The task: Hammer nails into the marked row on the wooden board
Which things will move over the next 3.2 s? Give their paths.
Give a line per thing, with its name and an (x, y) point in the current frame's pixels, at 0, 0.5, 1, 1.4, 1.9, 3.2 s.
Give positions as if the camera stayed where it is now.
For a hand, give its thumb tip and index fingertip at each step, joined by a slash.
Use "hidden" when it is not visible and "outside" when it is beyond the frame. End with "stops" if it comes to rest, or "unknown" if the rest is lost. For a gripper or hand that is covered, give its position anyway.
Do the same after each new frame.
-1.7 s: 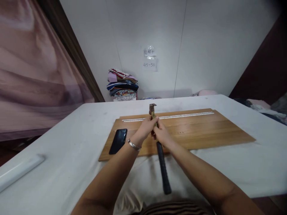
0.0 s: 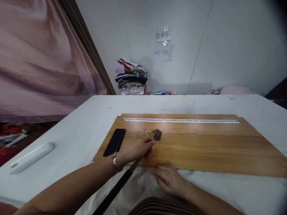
right hand: (156, 176)/(150, 175) (155, 175)/(151, 175) (156, 175)/(151, 174) (158, 174)/(152, 171) (165, 170)/(158, 164) (165, 168)/(158, 165)

